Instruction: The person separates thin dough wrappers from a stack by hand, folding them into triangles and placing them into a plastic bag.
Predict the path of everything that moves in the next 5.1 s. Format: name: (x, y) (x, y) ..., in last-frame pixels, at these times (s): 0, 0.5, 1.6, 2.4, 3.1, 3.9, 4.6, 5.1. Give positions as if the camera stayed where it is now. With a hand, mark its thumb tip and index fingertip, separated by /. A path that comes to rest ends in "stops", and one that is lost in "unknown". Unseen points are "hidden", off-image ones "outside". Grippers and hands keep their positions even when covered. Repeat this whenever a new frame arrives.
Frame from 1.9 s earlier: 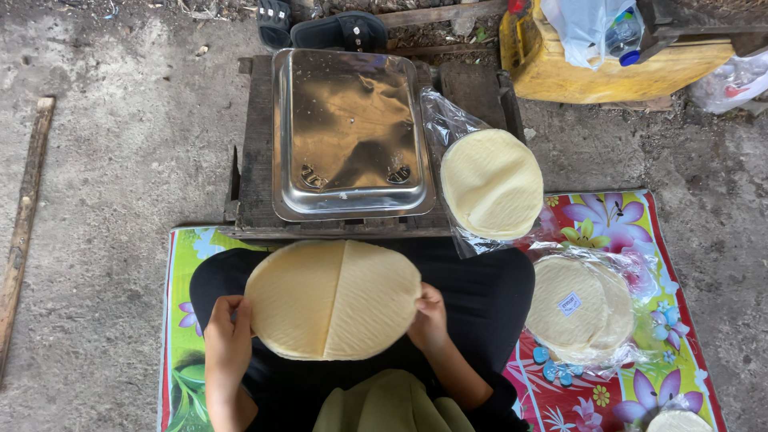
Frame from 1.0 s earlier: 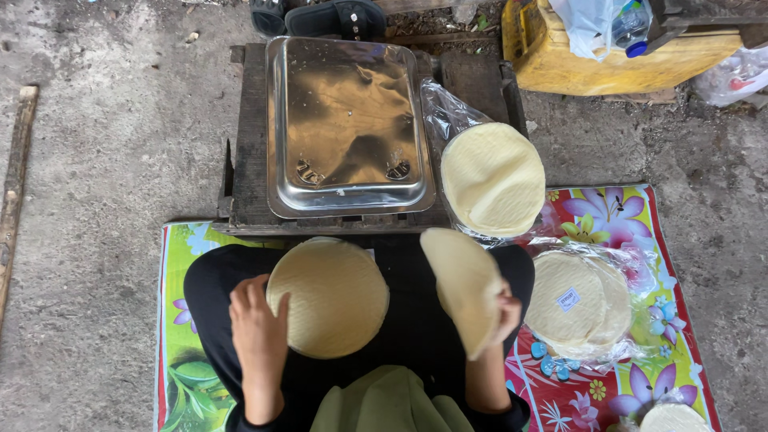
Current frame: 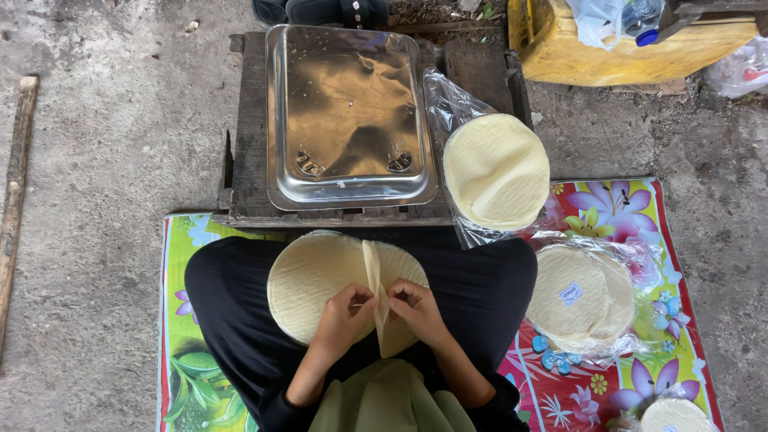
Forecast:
thin round dough wrapper: (391, 296) (394, 297) (525, 311) (497, 174) stops
thin round dough wrapper: hidden hidden (320, 294) (299, 288) (332, 269) (350, 282) (355, 287) (357, 285)
left hand: (374, 302)/(373, 298) (379, 305)/(377, 299) (241, 296)/(246, 291) (264, 288)/(265, 263) (357, 287)/(354, 279) (371, 293)/(369, 290) (350, 290)/(346, 280) (360, 287)/(356, 285)
right hand: (389, 300)/(388, 303) (382, 299)/(388, 306) (588, 303)/(575, 286) (463, 174)/(466, 180) (363, 303)/(361, 288) (377, 296)/(374, 298) (382, 281)/(380, 285) (378, 274)/(376, 277)

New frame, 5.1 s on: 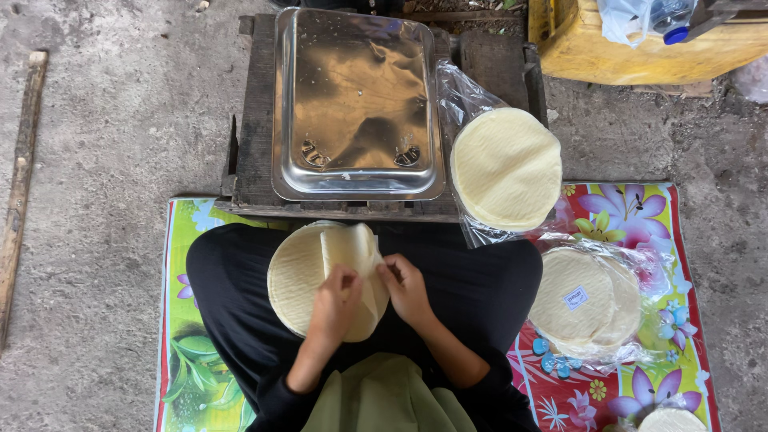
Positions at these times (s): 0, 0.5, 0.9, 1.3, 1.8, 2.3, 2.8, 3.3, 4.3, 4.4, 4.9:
thin round dough wrapper: (358, 276) (359, 281) (357, 274) (363, 279) (366, 279) (366, 285) (403, 281) (552, 239) (513, 167) stops
thin round dough wrapper: hidden hidden hidden hidden hidden hidden (351, 284) (237, 297) (296, 278) (302, 278) (375, 296)
left hand: (360, 278)/(356, 276) (357, 270)/(353, 265) (358, 273)/(356, 268) (367, 274)/(365, 278) (363, 269)/(362, 265) (346, 267)/(358, 283) (314, 272)/(334, 257) (242, 282)/(272, 261) (264, 271)/(284, 247) (280, 272)/(293, 246) (346, 297)/(355, 264)
right hand: (379, 266)/(377, 269) (368, 282)/(370, 283) (378, 267)/(376, 261) (383, 266)/(382, 266) (378, 275)/(376, 274) (394, 257)/(386, 262) (430, 240)/(429, 251) (606, 209)/(593, 206) (466, 161)/(468, 152) (459, 170)/(470, 156) (406, 265)/(404, 261)

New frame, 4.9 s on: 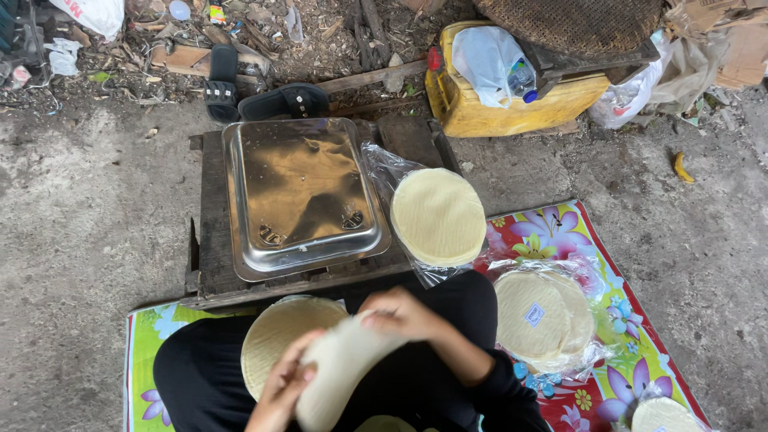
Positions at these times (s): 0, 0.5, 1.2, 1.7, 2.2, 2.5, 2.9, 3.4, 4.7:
stack of round dough wrappers: (292, 344) (298, 360) (319, 359) (325, 357) (357, 334) (359, 350) (361, 348) (371, 351) (373, 353)
thin round dough wrapper: (342, 364) (435, 218) (425, 220) stops
thin round dough wrapper: hidden hidden hidden hidden (279, 346) (254, 369) (237, 374) (239, 347) (430, 200)
left hand: (315, 374)/(319, 338) (263, 350)/(235, 335) (305, 352)/(309, 349) (308, 353)/(307, 352) (212, 366)/(216, 366) (177, 380)/(180, 379) (156, 386)/(158, 386) (215, 358)/(225, 348) (327, 335)/(319, 321)
right hand: (366, 325)/(364, 322) (445, 180)/(449, 175) (336, 359)/(333, 355) (350, 347)/(355, 355) (410, 333)/(407, 339) (410, 332)/(409, 343) (411, 331)/(417, 337) (373, 349)/(368, 333) (458, 210)/(446, 197)

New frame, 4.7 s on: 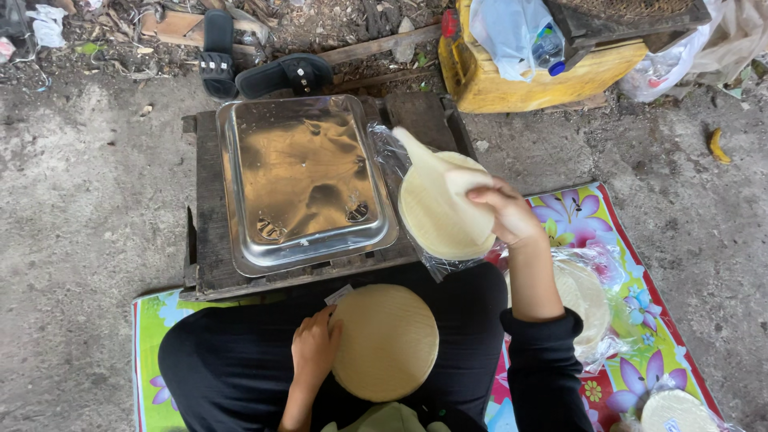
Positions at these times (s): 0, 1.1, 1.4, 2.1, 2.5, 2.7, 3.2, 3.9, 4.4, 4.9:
stack of round dough wrappers: (384, 342) (383, 343) (387, 338) (396, 340) (398, 339) (403, 337) (401, 337) (395, 330) stops
thin round dough wrapper: (446, 186) (452, 204) stops
left hand: (339, 322)/(330, 307) (332, 314)/(331, 313) (342, 319)/(342, 318) (381, 345)/(378, 335) (380, 342)/(375, 338) (387, 364)/(375, 354) (373, 345)/(377, 344) (374, 344)/(376, 338) (374, 345)/(374, 339) (359, 335)/(359, 335)
right hand: (477, 197)/(464, 182) (484, 194)/(485, 169) (467, 227)/(462, 224) (385, 337)/(382, 342) (385, 332)/(381, 339) (398, 315)/(393, 320) (386, 335)/(383, 335) (380, 346)/(382, 345) (387, 339)/(383, 340) (391, 336)/(388, 334)

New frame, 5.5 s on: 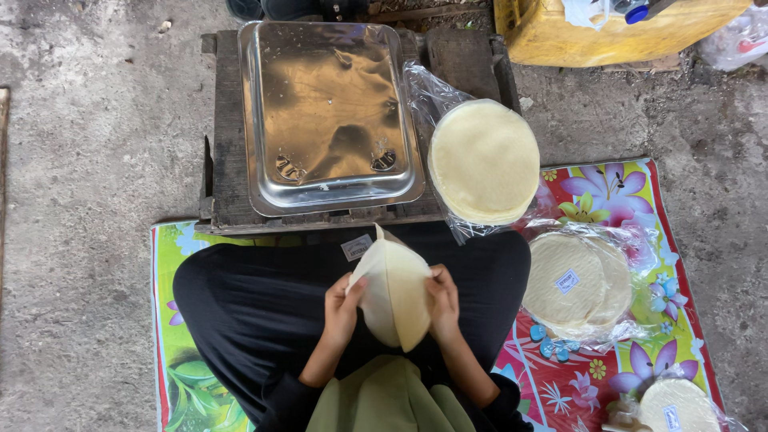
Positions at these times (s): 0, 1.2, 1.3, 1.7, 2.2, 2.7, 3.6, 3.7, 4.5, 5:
thin round dough wrapper: (372, 292) (258, 321) (238, 328) (356, 303) (424, 226) (476, 162) (485, 158) stops
left hand: (363, 280)/(370, 286) (197, 326)/(214, 301) (189, 332)/(203, 307) (351, 318)/(355, 296) (364, 302)/(367, 269) (351, 275)/(340, 254) (371, 285)/(371, 284) (371, 288)/(370, 286) (376, 294)/(381, 293) (385, 301)/(387, 296)
right hand: (427, 281)/(423, 279) (442, 275)/(445, 273) (442, 276)/(445, 269) (366, 357)/(373, 295) (431, 218)/(433, 209) (508, 134)/(506, 126) (377, 291)/(376, 295) (377, 294)/(377, 297) (382, 300)/(385, 294) (389, 297)/(392, 299)

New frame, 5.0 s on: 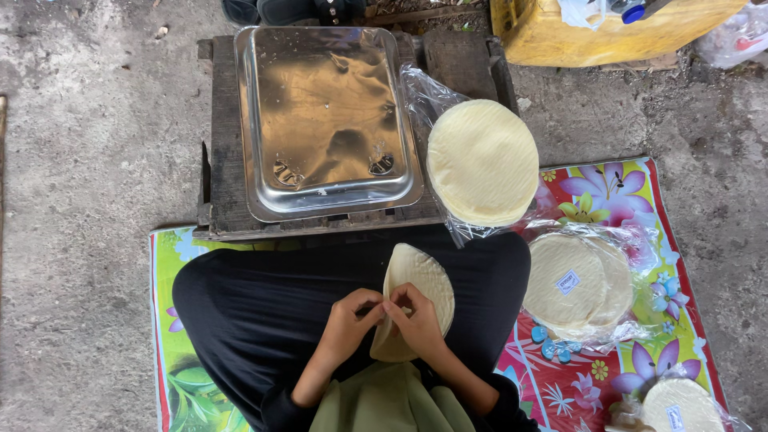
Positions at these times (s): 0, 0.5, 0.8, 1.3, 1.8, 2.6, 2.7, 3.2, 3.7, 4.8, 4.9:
stack of round dough wrappers: (414, 301) (411, 302) (415, 301) (408, 306) (405, 308) (401, 309) (402, 311) (391, 312) (386, 315) (376, 309) (371, 307)
left hand: (383, 307)/(385, 301) (364, 295)/(366, 299) (383, 309)/(379, 314) (370, 293)/(367, 304) (388, 311)/(385, 293) (379, 302)/(379, 290) (380, 304)/(381, 295) (390, 317)/(387, 296) (368, 295)/(369, 293) (321, 285)/(328, 288) (305, 285)/(313, 288)
right hand: (387, 302)/(390, 304) (406, 297)/(398, 300) (399, 298)/(401, 300) (402, 300)/(400, 312) (398, 298)/(401, 302) (400, 302)/(400, 297) (395, 303)/(396, 307) (396, 302)/(395, 294) (393, 302)/(391, 301) (432, 279)/(420, 283) (438, 278)/(422, 275)

